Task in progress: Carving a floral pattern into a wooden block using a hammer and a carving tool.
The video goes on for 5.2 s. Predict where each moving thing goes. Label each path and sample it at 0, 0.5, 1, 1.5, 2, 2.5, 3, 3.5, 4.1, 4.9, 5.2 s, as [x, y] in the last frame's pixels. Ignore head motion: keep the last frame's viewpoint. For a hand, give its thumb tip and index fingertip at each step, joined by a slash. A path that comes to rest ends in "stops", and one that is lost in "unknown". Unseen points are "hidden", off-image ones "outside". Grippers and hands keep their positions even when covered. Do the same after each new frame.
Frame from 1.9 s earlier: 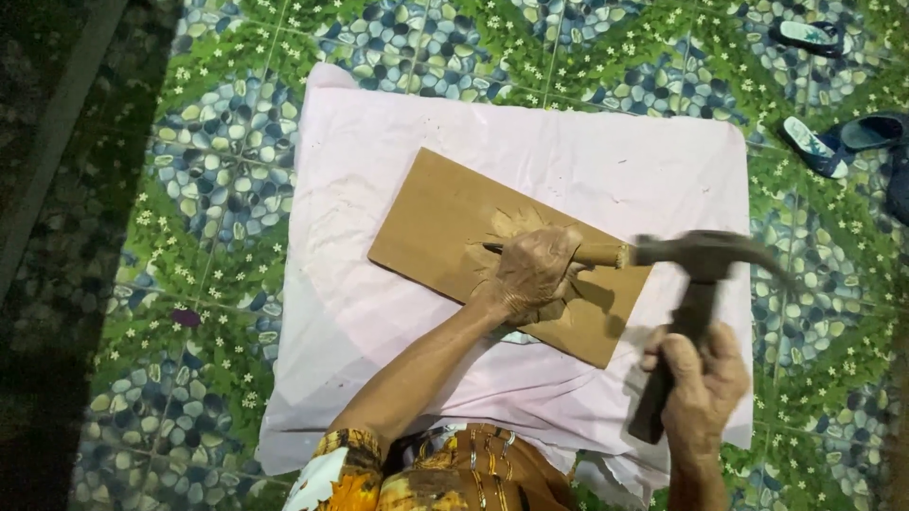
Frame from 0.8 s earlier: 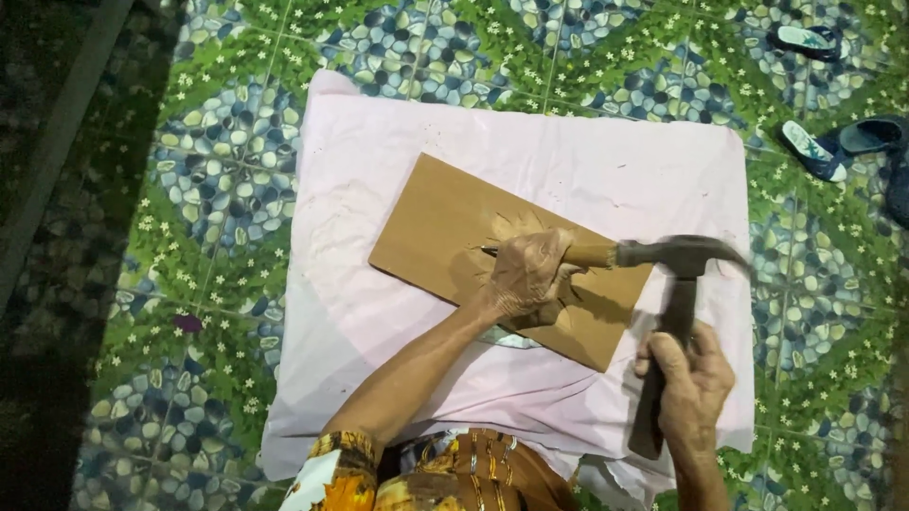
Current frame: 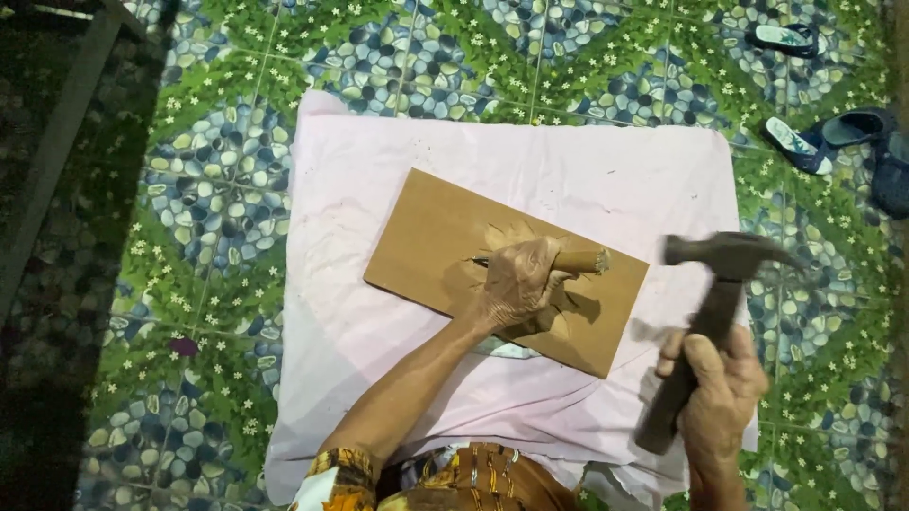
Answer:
claw hammer: [712, 319] [762, 348] [752, 366] [754, 375] [644, 335] [642, 329] [662, 304] [626, 321] stops
wooden-handled chisel: [543, 261] [443, 258] [280, 348] [301, 306] [389, 284] [384, 279] [377, 290] [553, 264] [561, 255] stops
wooden block with carved flower: [507, 271] [507, 271] [507, 271] [507, 271] [522, 266] [520, 263] [525, 253] [516, 256] stops
left hand: [571, 267]/[561, 255] [479, 271]/[498, 253] [302, 348]/[288, 347] [312, 317]/[303, 315] [407, 284]/[412, 260] [407, 276]/[403, 241] [399, 286]/[399, 262] [602, 291]/[577, 256] [614, 276]/[588, 251] [597, 267]/[588, 244] [582, 256]/[582, 244]
right hand: [687, 338]/[691, 322] [721, 360]/[735, 341] [727, 369]/[739, 362] [726, 382]/[740, 377] [615, 351]/[627, 334] [618, 336]/[629, 334] [640, 309]/[650, 303] [606, 320]/[616, 320] [607, 327]/[609, 322] [607, 328]/[613, 322] [616, 325]/[621, 317]

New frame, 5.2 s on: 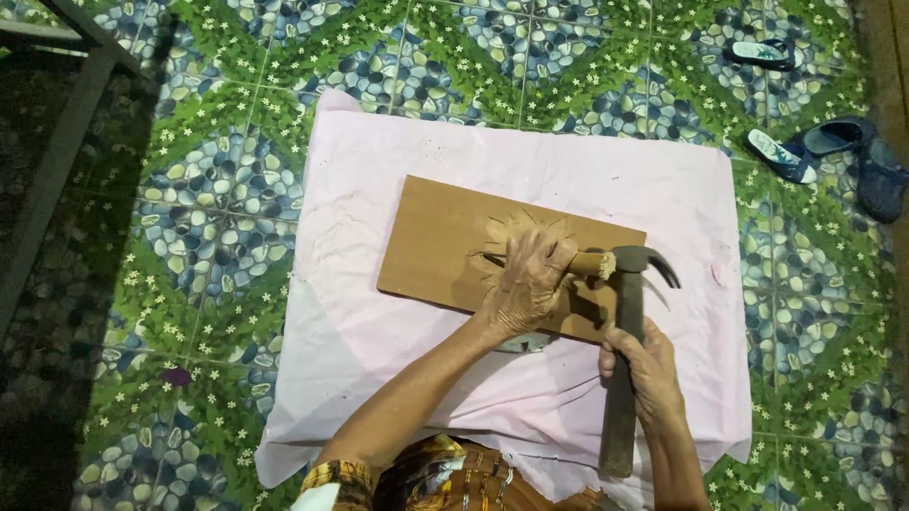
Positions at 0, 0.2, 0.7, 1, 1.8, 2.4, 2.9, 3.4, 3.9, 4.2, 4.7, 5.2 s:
claw hammer: [626, 331] [692, 321] [687, 325] [671, 322] [682, 320] [630, 341] [622, 340] [622, 339] [619, 337] [620, 338] [620, 337] [659, 359]
wooden-handled chisel: [550, 261] [553, 262] [554, 257] [552, 259] [543, 260] [444, 284] [414, 244] [563, 281] [553, 275] [546, 272] stops
left hand: [577, 263]/[577, 251] [585, 272]/[576, 256] [587, 272]/[575, 254] [588, 275]/[575, 257] [574, 269]/[583, 260] [466, 269]/[471, 248] [464, 241]/[449, 226] [612, 311]/[594, 290] [598, 298]/[594, 275] [590, 293]/[591, 279] [587, 298]/[584, 274] [585, 296]/[581, 279]
right hand: [614, 332]/[618, 323] [668, 325]/[670, 316] [661, 338]/[675, 328] [650, 333]/[662, 325] [656, 330]/[661, 321] [611, 339]/[617, 336] [603, 337]/[610, 336] [607, 331]/[610, 329] [603, 329]/[609, 326] [603, 329]/[608, 329] [603, 330]/[608, 330] [642, 360]/[639, 358]

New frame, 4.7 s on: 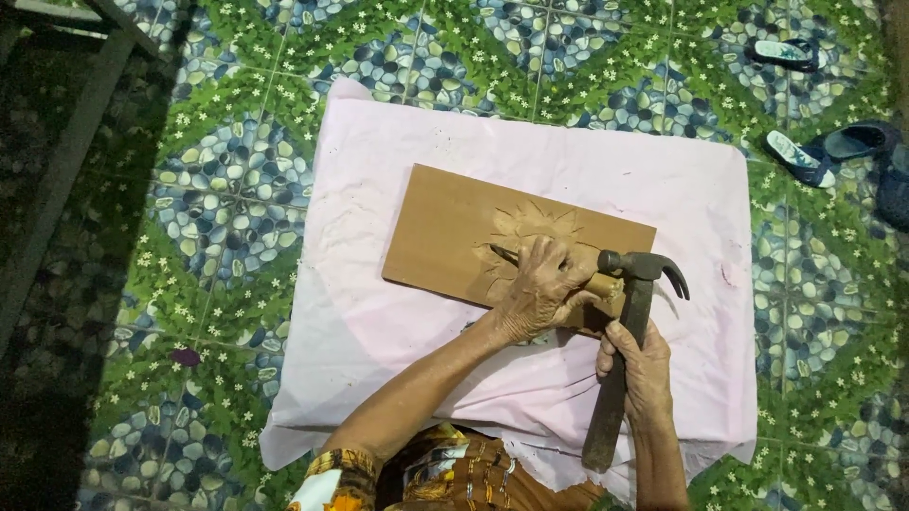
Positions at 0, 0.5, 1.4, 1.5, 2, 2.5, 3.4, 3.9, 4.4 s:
claw hammer: [631, 334] [670, 356] [690, 358] [662, 352] [676, 353] [651, 335] [650, 335] [626, 337] [629, 341]
wooden-handled chisel: [557, 268] [555, 271] [553, 268] [549, 267] [540, 275] [368, 270] [451, 259] [494, 260] [567, 271]
left hand: [598, 292]/[596, 269] [596, 290]/[593, 274] [592, 288]/[596, 265] [593, 287]/[595, 263] [579, 291]/[578, 272] [393, 278]/[385, 240] [462, 275]/[483, 257] [529, 282]/[529, 247] [607, 290]/[585, 266]
right hand: [614, 325]/[618, 326] [652, 357]/[650, 354] [665, 358]/[667, 353] [652, 358]/[654, 347] [652, 354]/[656, 347] [625, 341]/[632, 317] [625, 331]/[633, 331] [602, 331]/[610, 334] [605, 324]/[614, 328]

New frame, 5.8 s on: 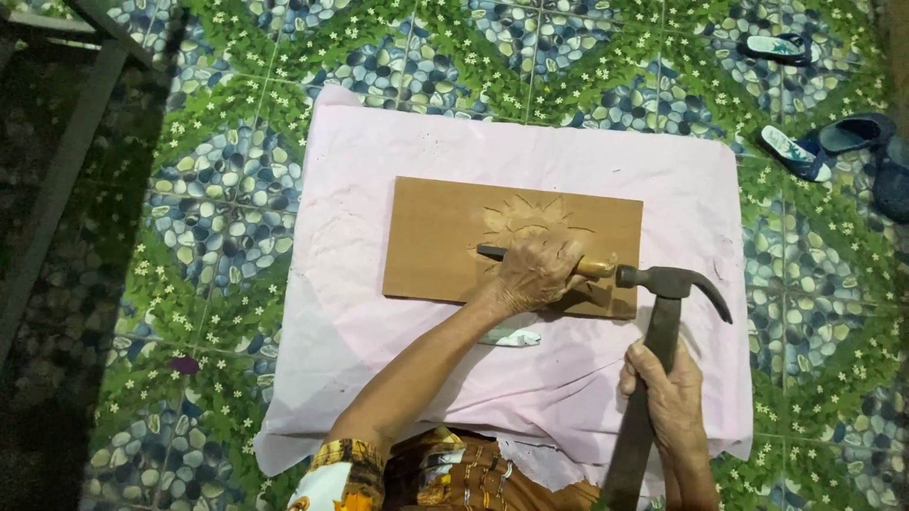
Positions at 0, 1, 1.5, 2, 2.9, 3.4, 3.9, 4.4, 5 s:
claw hammer: [658, 355] [674, 364] [668, 359] [654, 360] [667, 354] [661, 343] [656, 338] [680, 340] [676, 340]
left hand: [587, 268]/[569, 251] [579, 254]/[570, 261] [579, 254]/[567, 259] [579, 257]/[564, 253] [575, 248]/[569, 247] [576, 262]/[567, 242] [573, 259]/[570, 245] [578, 271]/[574, 252] [576, 271]/[572, 252]
right hand: [639, 349]/[641, 347] [647, 360]/[654, 360] [643, 355]/[647, 352] [636, 354]/[638, 350] [642, 345]/[647, 321] [645, 333]/[653, 321] [636, 327]/[640, 311] [660, 333]/[665, 334] [656, 333]/[658, 336]

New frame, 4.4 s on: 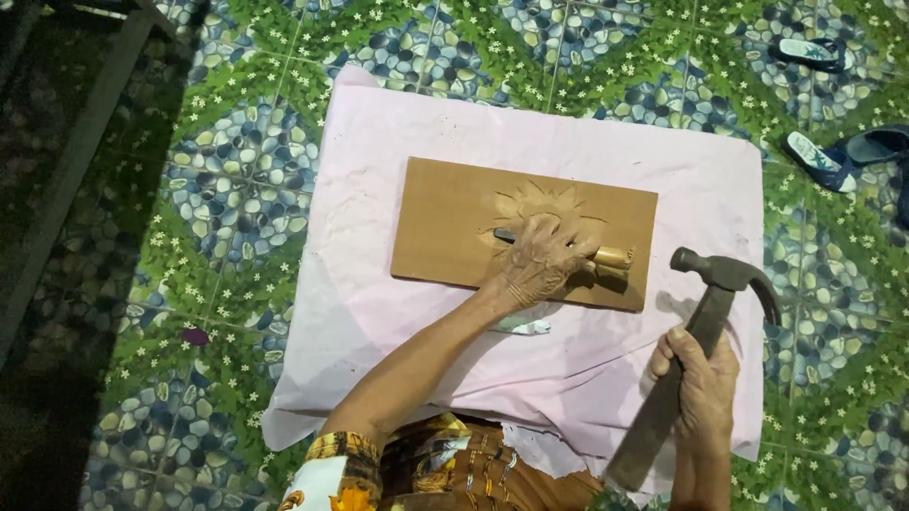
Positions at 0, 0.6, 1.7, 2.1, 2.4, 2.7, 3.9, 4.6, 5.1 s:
claw hammer: [695, 341] [691, 340] [663, 347] [677, 337] [668, 338] [660, 339] [678, 362] [662, 343] [668, 338]
left hand: [593, 265]/[590, 246] [590, 265]/[588, 246] [586, 263]/[588, 236] [585, 257]/[589, 235] [586, 255]/[587, 232] [585, 252]/[579, 236] [582, 257]/[580, 245] [585, 262]/[576, 246] [581, 260]/[571, 247]
right hand: [675, 332]/[679, 334] [670, 332]/[672, 336] [644, 336]/[648, 335] [656, 329]/[659, 335] [652, 327]/[656, 331] [648, 326]/[649, 324] [656, 356]/[663, 355] [645, 336]/[647, 331] [646, 332]/[647, 322]

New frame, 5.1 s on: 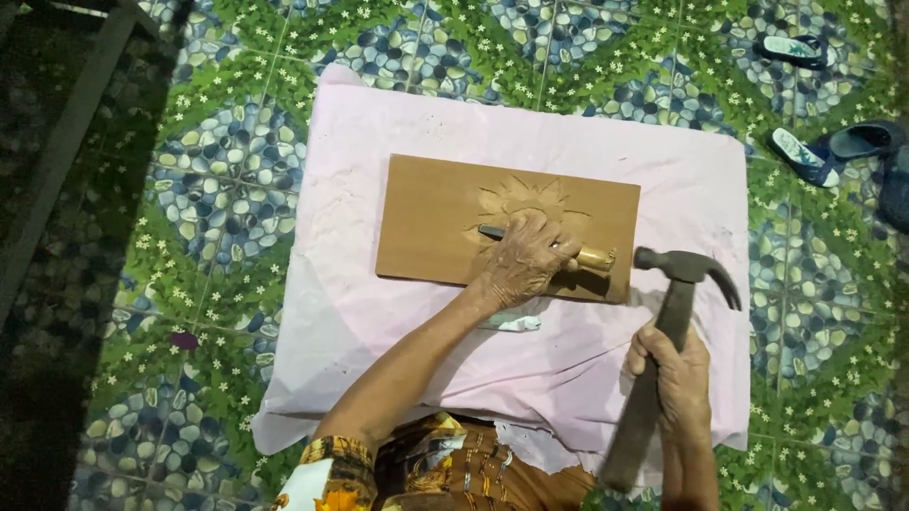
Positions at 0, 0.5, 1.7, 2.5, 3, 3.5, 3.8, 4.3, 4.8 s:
left hand: [580, 259]/[570, 246] [579, 257]/[571, 244] [577, 251]/[557, 245] [579, 249]/[557, 242] [566, 240]/[557, 232] [578, 247]/[574, 242] [587, 257]/[569, 242] [575, 262]/[568, 250] [575, 263]/[570, 252]
right hand: [644, 331]/[646, 322] [637, 331]/[640, 324] [642, 313]/[652, 329] [651, 314]/[657, 330] [645, 321]/[646, 322] [649, 329]/[652, 333] [637, 333]/[644, 333] [648, 333]/[653, 335] [650, 339]/[649, 344]

